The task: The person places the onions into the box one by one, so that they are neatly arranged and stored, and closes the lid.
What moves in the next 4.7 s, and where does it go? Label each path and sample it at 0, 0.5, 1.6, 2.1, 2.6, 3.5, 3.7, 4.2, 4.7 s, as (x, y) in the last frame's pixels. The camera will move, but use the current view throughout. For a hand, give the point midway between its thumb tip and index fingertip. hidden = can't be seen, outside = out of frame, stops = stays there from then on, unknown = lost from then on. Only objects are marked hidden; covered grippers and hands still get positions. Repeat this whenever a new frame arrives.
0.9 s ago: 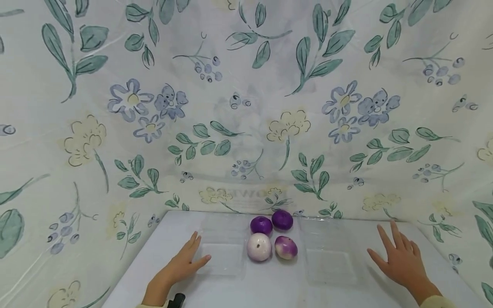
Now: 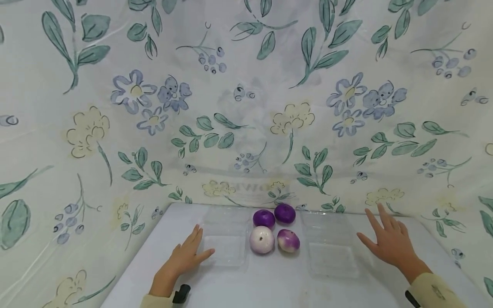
white onion: (262, 240) (262, 240) (262, 240) (262, 240) (262, 240) (262, 240) (258, 242) (255, 250) (255, 249)
right hand: (347, 221) (326, 216) (280, 220) (260, 226) (247, 230) (240, 238) (240, 241) (237, 250) (237, 251)

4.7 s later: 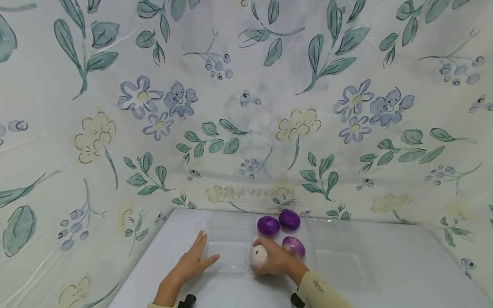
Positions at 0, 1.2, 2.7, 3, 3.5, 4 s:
white onion: (260, 256) (260, 261) (242, 239) (235, 237) (221, 239) (219, 241)
right hand: (242, 258) (242, 263) (223, 239) (215, 237) (204, 236) (204, 239)

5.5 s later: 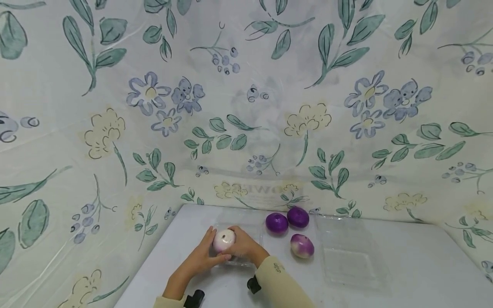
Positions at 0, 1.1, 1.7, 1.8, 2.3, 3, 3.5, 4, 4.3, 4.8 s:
right hand: (212, 240) (213, 240) (212, 239) (213, 240) (212, 235) (210, 228) (215, 223) (224, 215) (231, 213) (242, 209)

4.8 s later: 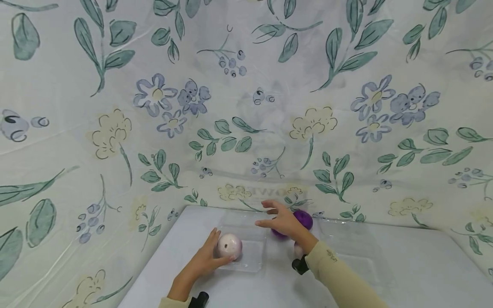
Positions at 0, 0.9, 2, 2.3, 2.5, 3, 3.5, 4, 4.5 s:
right hand: (246, 212) (259, 214) (262, 219) (261, 221) (261, 222) (260, 227) (259, 229) (256, 233) (257, 234)

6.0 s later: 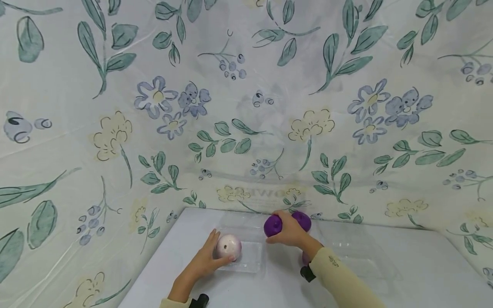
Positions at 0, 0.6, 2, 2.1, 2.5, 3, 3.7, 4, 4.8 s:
dark purple onion: (273, 226) (266, 225) (253, 238) (253, 238) (250, 240) (248, 243) (248, 243) (248, 242) (248, 240)
right hand: (256, 226) (248, 225) (237, 237) (236, 238) (234, 240) (231, 243) (231, 242) (232, 241) (234, 239)

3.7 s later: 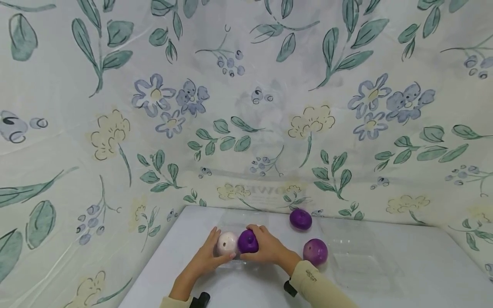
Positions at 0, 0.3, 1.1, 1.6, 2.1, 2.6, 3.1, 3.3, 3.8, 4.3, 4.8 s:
right hand: (232, 239) (233, 239) (235, 237) (235, 237) (233, 241) (234, 241) (232, 242) (232, 242) (232, 242) (235, 233) (248, 219)

